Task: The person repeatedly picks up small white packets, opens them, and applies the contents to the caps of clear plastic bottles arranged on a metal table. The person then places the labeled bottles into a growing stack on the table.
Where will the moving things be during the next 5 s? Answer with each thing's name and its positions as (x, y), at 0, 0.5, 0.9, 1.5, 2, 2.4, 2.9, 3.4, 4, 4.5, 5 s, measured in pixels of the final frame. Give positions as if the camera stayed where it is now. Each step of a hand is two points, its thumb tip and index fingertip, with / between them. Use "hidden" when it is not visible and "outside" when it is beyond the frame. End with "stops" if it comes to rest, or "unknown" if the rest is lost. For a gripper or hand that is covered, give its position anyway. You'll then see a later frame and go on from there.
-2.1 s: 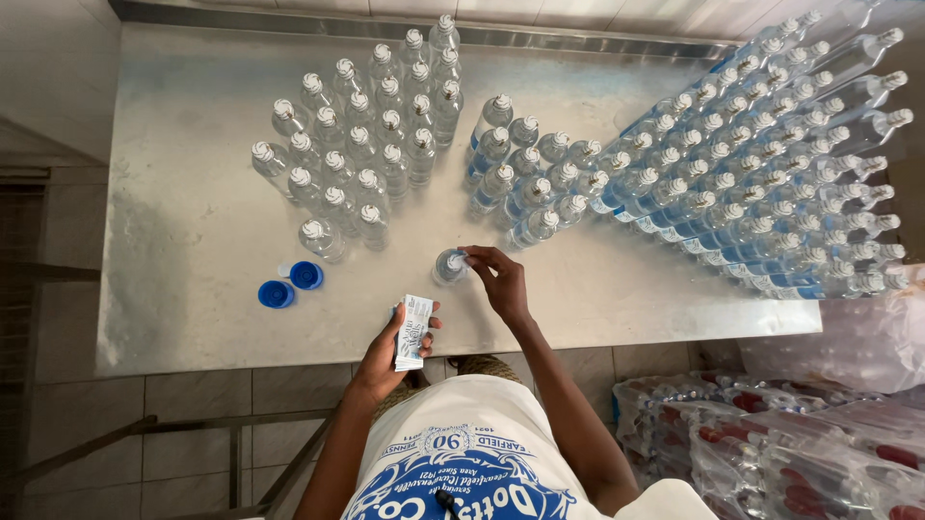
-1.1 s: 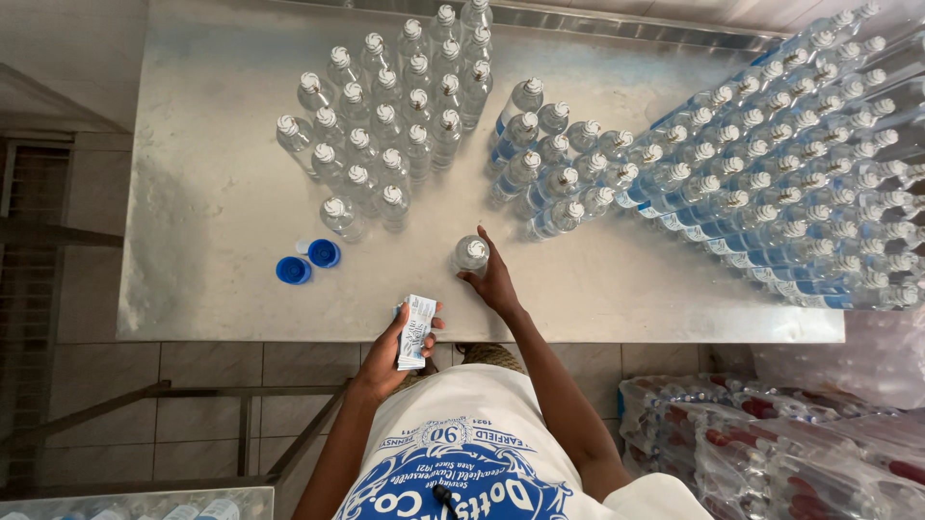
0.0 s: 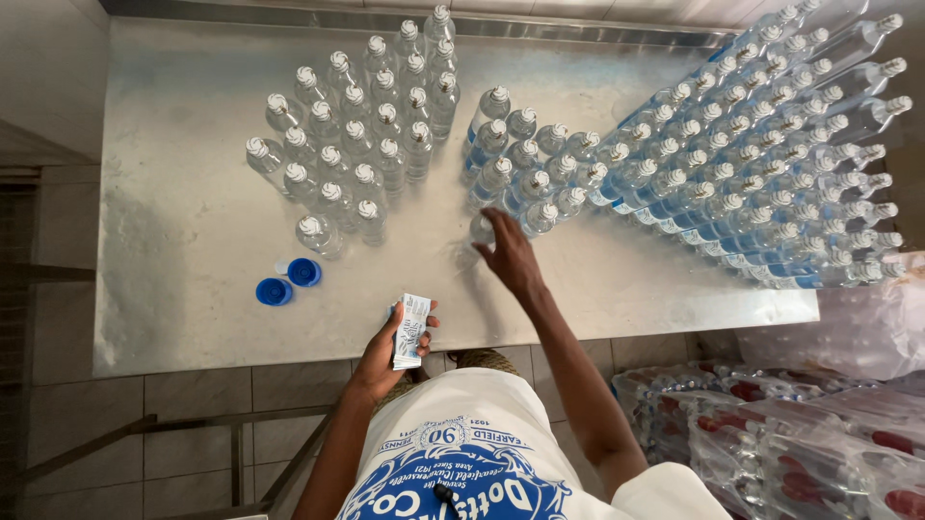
stack of white and blue sleeve labels: (412, 332) (411, 330) (393, 335) (412, 338) (422, 340) (425, 343) (418, 327) (410, 333) (399, 340) stops
clear plastic bottle with white cap: (486, 227) (498, 207) stops
clear plastic bottle with white cap: (370, 220) (370, 220) (367, 218) (444, 263) (449, 269) stops
white and blue sleeve label: (481, 233) (490, 216) stops
white and blue sleeve label: hidden hidden hidden hidden hidden (436, 326) (445, 267) (445, 269) (451, 268) (445, 277) (447, 275)
left hand: (401, 312)/(434, 312) (398, 312)/(432, 311) (377, 316)/(415, 312) (401, 319)/(437, 320) (416, 319)/(448, 326) (420, 319)/(452, 327) (410, 306)/(444, 311) (401, 312)/(435, 316) (391, 319)/(424, 322) (380, 324)/(415, 324) (383, 322)/(415, 324)
right hand: (469, 250)/(476, 212) (494, 227)/(502, 189) (354, 248)/(376, 198) (427, 288)/(457, 255) (446, 319)/(457, 287) (447, 319)/(441, 304) (463, 263)/(459, 255) (469, 291)/(467, 269) (448, 297)/(464, 244) (437, 297)/(453, 241) (427, 305)/(459, 242)

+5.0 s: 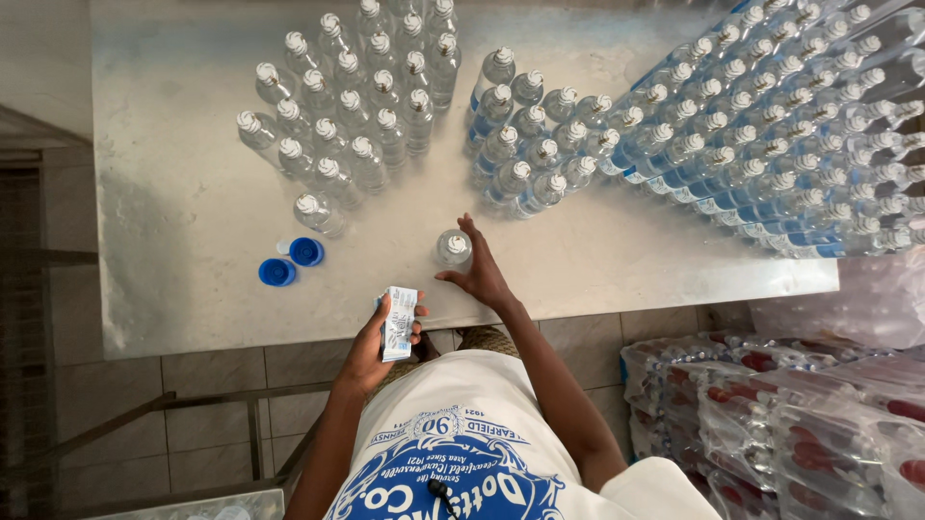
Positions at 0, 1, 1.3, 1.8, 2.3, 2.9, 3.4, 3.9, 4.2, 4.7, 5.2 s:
stack of white and blue sleeve labels: (399, 324) (413, 314) (408, 314) (393, 330) (397, 311) (399, 316) (387, 333) (375, 322) (337, 328) (353, 325) (364, 331)
clear plastic bottle with white cap: (454, 247) (519, 212) stops
clear plastic bottle with white cap: (441, 19) (441, 19) (441, 19) (441, 19) (441, 19) (441, 19) (442, 16) (494, 62) (391, 230) (354, 221) (354, 221)
white and blue sleeve label: (452, 253) (507, 218) stops
left hand: (388, 303)/(421, 303) (404, 294)/(437, 296) (395, 293)/(429, 293) (374, 316)/(408, 306) (382, 296)/(414, 288) (383, 301)/(415, 292) (366, 319)/(398, 306) (355, 308)/(391, 296) (314, 315)/(353, 297) (331, 311)/(367, 296) (341, 316)/(378, 300)
right hand: (433, 284)/(465, 218) (504, 234)/(534, 204) (496, 212)/(538, 165) (459, 100)/(460, 86) (541, 226)/(539, 225) (516, 183)/(512, 165) (426, 10)/outside (492, 69)/(502, 45) (377, 233)/(384, 213) (424, 141)/(400, 137) (444, 62)/(451, 45)

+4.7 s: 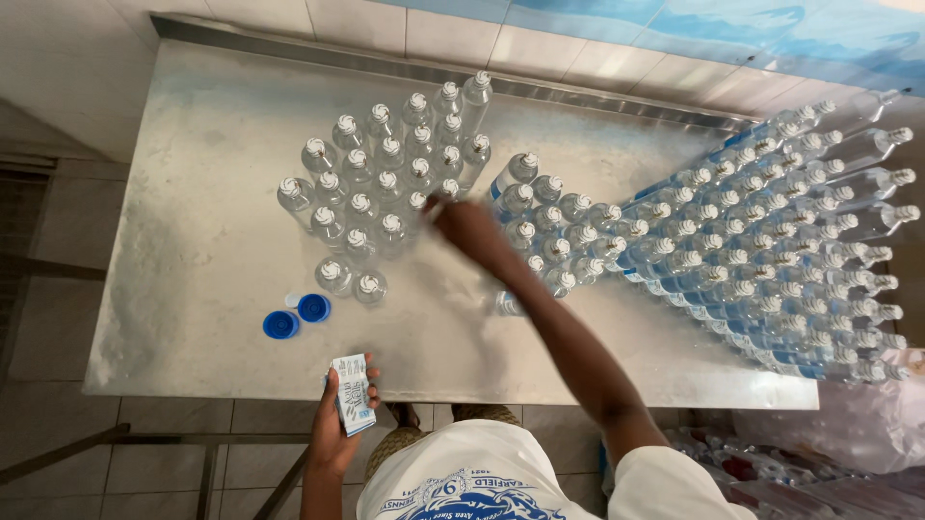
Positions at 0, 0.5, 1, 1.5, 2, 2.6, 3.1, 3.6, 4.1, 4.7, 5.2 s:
stack of white and blue sleeve labels: (353, 394) (363, 404) (381, 406) (415, 417) (414, 432) (402, 399) (396, 399) (385, 408) (381, 412) (380, 404) (391, 400)
clear plastic bottle with white cap: (474, 160) (481, 165) (456, 335) (451, 352) (456, 353) (456, 353) (456, 353) (455, 352) (453, 350) (452, 349) (466, 349)
white and blue sleeve label: hidden hidden hidden hidden (424, 416) (455, 352) (456, 353) (452, 355) (449, 354) (447, 352) (456, 349)
left hand: (334, 379)/(370, 365) (344, 387)/(382, 372) (369, 387)/(412, 378) (411, 393)/(449, 400) (416, 410)/(445, 423) (397, 376)/(428, 379) (391, 378)/(421, 379) (377, 386)/(409, 387) (375, 389)/(406, 390) (371, 383)/(404, 381) (382, 381)/(414, 377)
right hand: (451, 230)/(429, 222) (480, 166)/(488, 152) (456, 347)/(463, 329) (452, 378)/(458, 347) (439, 422)/(437, 395) (473, 358)/(468, 348) (450, 381)/(474, 331) (441, 377)/(465, 326) (441, 374)/(461, 328) (451, 374)/(446, 349) (467, 369)/(475, 350)

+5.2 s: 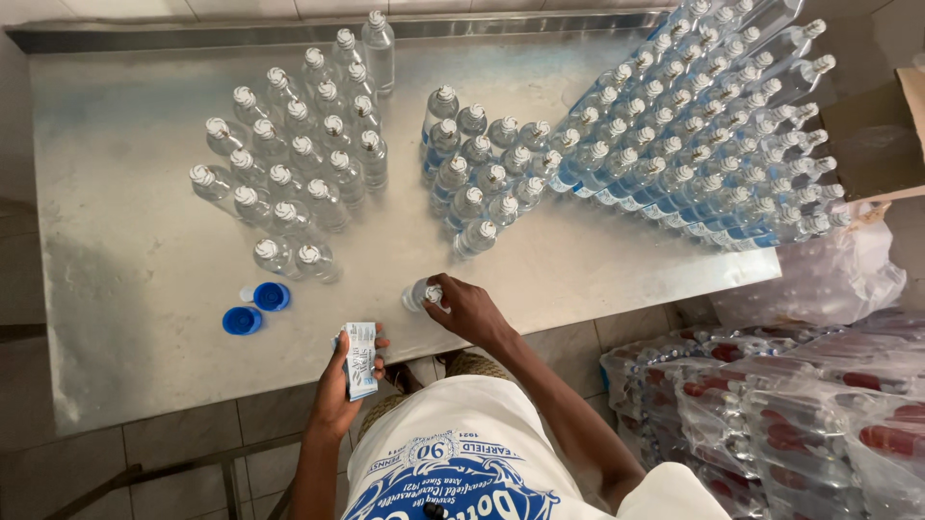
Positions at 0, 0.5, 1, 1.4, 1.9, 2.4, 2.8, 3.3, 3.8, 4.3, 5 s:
stack of white and blue sleeve labels: (360, 360) (364, 354) (363, 359) (369, 353) (369, 345) (370, 340) (370, 341) (369, 344) (361, 365) (354, 340) (386, 358)
clear plastic bottle with white cap: (423, 295) (434, 249) (405, 100) (399, 105) (406, 95) stops
clear plastic bottle with white cap: (379, 51) (379, 51) (379, 51) (379, 51) (379, 51) (379, 51) (379, 51) (379, 51) (374, 3) (394, 259) (388, 278)
white and blue sleeve label: (415, 298) (424, 260) (402, 115) (399, 120) (406, 111) stops
left hand: (345, 343)/(379, 334) (348, 339)/(381, 329) (343, 346)/(374, 330) (348, 342)/(379, 325) (349, 332)/(379, 318) (350, 326)/(381, 314) (350, 327)/(381, 314) (349, 330)/(380, 318) (339, 353)/(371, 335) (333, 323)/(377, 310) (378, 333)/(415, 334)
right hand: (428, 313)/(432, 293) (442, 259)/(448, 238) (404, 97)/(412, 81) (393, 94)/(394, 77) (400, 86)/(400, 67) (406, 94)/(408, 73) (429, 115)/(437, 103) (403, 56)/(410, 51) outside (396, 263)/(399, 245) (397, 341)/(388, 313)

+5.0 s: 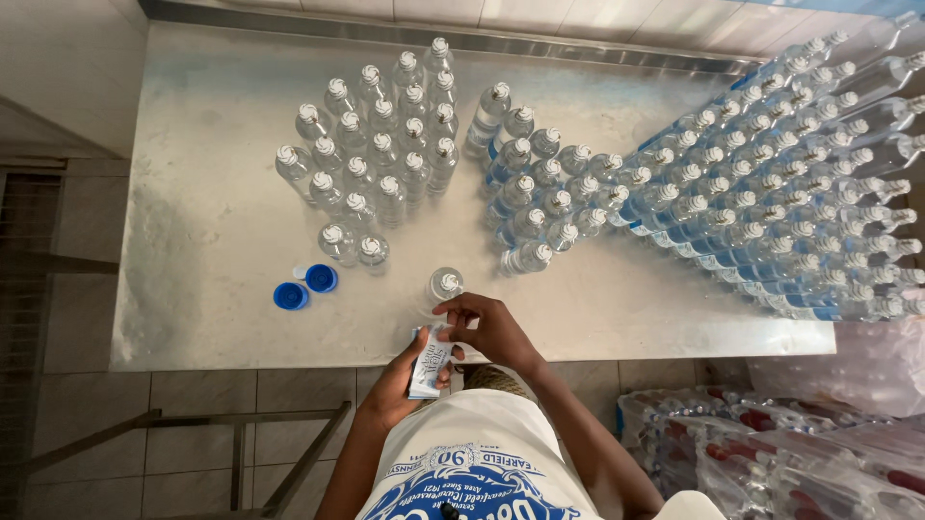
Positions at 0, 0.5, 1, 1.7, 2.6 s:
stack of white and blue sleeve labels: (429, 361) (421, 357) (402, 347) (381, 366) (381, 372)
white and blue sleeve label: (434, 347) (431, 338) (441, 287) stops
left hand: (426, 335)/(460, 343) (411, 330)/(451, 344) (389, 326)/(424, 324) (367, 346)/(404, 342) (366, 352)/(402, 346)
right hand: (443, 348)/(439, 319) (449, 326)/(437, 313) (463, 293)/(456, 281) (441, 313)/(457, 256) (431, 323)/(460, 265)

